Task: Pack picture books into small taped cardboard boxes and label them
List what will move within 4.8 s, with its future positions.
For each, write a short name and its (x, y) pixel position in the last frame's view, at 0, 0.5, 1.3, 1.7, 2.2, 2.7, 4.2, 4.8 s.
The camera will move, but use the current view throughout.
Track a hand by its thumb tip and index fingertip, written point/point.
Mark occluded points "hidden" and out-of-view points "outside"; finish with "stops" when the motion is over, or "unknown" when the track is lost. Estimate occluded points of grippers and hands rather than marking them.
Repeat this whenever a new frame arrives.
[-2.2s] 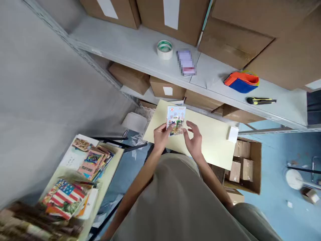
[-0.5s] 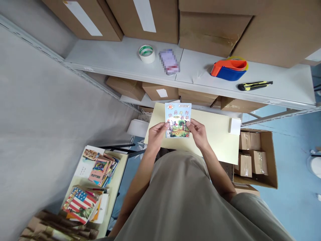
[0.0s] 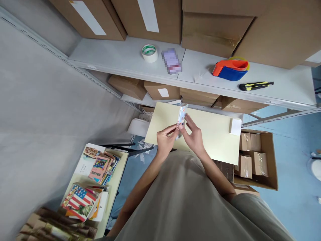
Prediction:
small blue and pink picture book: (181, 118) (184, 124) (179, 118) (175, 120) (176, 126) (174, 122) (163, 115) (162, 117)
left hand: (181, 126)/(180, 124) (175, 127)/(175, 124) (176, 128)/(175, 121) (168, 123)/(167, 119) (165, 125)/(165, 127) (164, 126)/(160, 115) (156, 121)/(157, 117) (144, 133)/(144, 132)
right hand: (176, 126)/(180, 116) (188, 123)/(183, 124) (183, 123)/(178, 120) (183, 123)/(180, 120) (184, 125)/(183, 125) (184, 124)/(184, 115) (162, 113)/(166, 114) (141, 119)/(143, 120)

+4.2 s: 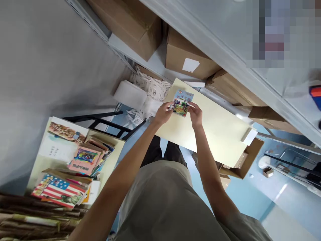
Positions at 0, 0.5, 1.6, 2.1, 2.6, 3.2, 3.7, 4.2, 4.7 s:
white foam wrapping sheet: (150, 108) (150, 108) (157, 107) (148, 104) (125, 103) (129, 115) (206, 143) (221, 143) (208, 134)
left hand: (172, 111)/(174, 104) (146, 114)/(146, 113) (154, 112)/(153, 113) (146, 111)/(147, 112) (123, 110)/(126, 110) (112, 133)/(120, 126) (176, 148)/(181, 146) (190, 141)/(187, 144) (180, 133)/(180, 134)
right hand: (186, 105)/(186, 104) (149, 99)/(151, 99) (161, 105)/(161, 103) (150, 102)/(151, 101) (117, 93)/(124, 94) (129, 96)/(138, 91) (237, 146)/(238, 138) (255, 146)/(254, 145) (227, 126)/(228, 128)

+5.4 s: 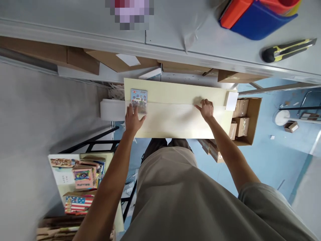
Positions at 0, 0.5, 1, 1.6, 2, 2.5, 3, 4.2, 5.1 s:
small blue and pink picture book: (139, 100) (139, 100) (141, 100) (176, 95) (194, 115) (193, 116) (191, 115) (193, 113) (190, 116)
white foam wrapping sheet: (171, 119) (173, 118) (176, 119) (182, 118) (180, 119) (180, 117) (185, 119) (190, 114) (188, 116)
left hand: (148, 116)/(139, 107) (139, 107)/(135, 100) (136, 97)/(134, 97) (172, 97)/(167, 94) (195, 110)/(190, 112) (191, 111)/(188, 112) (191, 110)/(187, 111) (201, 126)/(199, 119) (191, 128)/(189, 125)
right hand: (196, 105)/(200, 103) (144, 112)/(145, 110) (145, 112)/(146, 109) (196, 121)/(197, 121) (200, 121)/(198, 121) (209, 117)/(209, 119) (205, 118)/(204, 120) (198, 112)/(200, 117) (189, 111)/(190, 107)

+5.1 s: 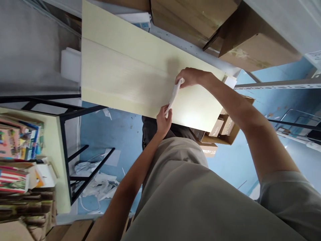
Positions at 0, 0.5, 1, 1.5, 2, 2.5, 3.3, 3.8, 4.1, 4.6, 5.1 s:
small blue and pink picture book: (174, 96) (164, 93) (163, 93) (165, 93) stops
white foam wrapping sheet: (172, 96) (162, 93) (162, 94) (164, 92) stops
yellow and black utility knife: outside outside outside outside outside (211, 91) (161, 87) (158, 85) (157, 83) (154, 98) (156, 120)
left hand: (171, 108)/(170, 106) (162, 101)/(163, 109) (153, 94)/(156, 89) (163, 78)/(167, 71) (295, 9)/outside (189, 99)/(194, 89) (151, 87)/(158, 77) (148, 84)/(159, 76) (147, 83)/(159, 76) (147, 84)/(158, 76) (150, 87)/(156, 77)
right hand: (174, 89)/(176, 84) (166, 83)/(168, 76) (170, 91)/(175, 85) (203, 72)/(210, 68) outside/(301, 21) (213, 88)/(204, 88) (157, 88)/(159, 91) (155, 87)/(161, 82) (155, 85)/(161, 80) (152, 101)/(158, 97) (153, 124)/(155, 124)

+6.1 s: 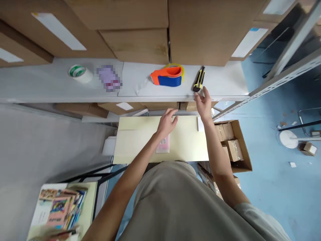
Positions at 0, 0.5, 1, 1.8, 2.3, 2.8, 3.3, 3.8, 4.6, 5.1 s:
small blue and pink picture book: (164, 143) (164, 140) (163, 136) (115, 123) (104, 138) (98, 143) (120, 136) (128, 129) stops
white foam wrapping sheet: (164, 144) (164, 140) (163, 136) (115, 123) (104, 139) (97, 144) (119, 136) (127, 129) (112, 136) (112, 136)
left hand: (175, 117)/(178, 111) (164, 149)/(162, 142) (158, 139)/(157, 136) (115, 136)/(122, 133) (99, 142)/(108, 135) (95, 147)/(104, 149) (117, 140)/(118, 143) unknown
right hand: (195, 91)/(199, 85) (170, 142)/(171, 140) unknown

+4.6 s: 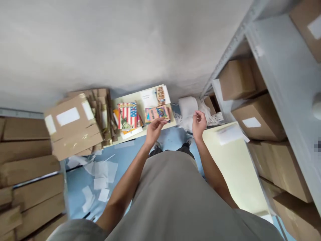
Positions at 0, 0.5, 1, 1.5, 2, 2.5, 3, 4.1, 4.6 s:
small cardboard box with white labels: (72, 126) (72, 126) (71, 128) (64, 102) (179, 131) (237, 179) (240, 182) (241, 182) (235, 179)
left hand: (165, 121)/(165, 119) (82, 147)/(84, 145) (70, 153)/(75, 152) (45, 142)/(56, 138) (146, 148)/(149, 139) (228, 165)/(230, 156) (239, 174)/(245, 169) (239, 175)/(240, 167) (233, 169)/(242, 158)
right hand: (195, 114)/(194, 112) (102, 136)/(108, 133) (82, 140)/(92, 140) (103, 142)/(116, 136) (216, 166)/(236, 157) (252, 210)/(251, 205) (248, 211)/(245, 200) (266, 219)/(259, 205) (259, 209)/(266, 203)

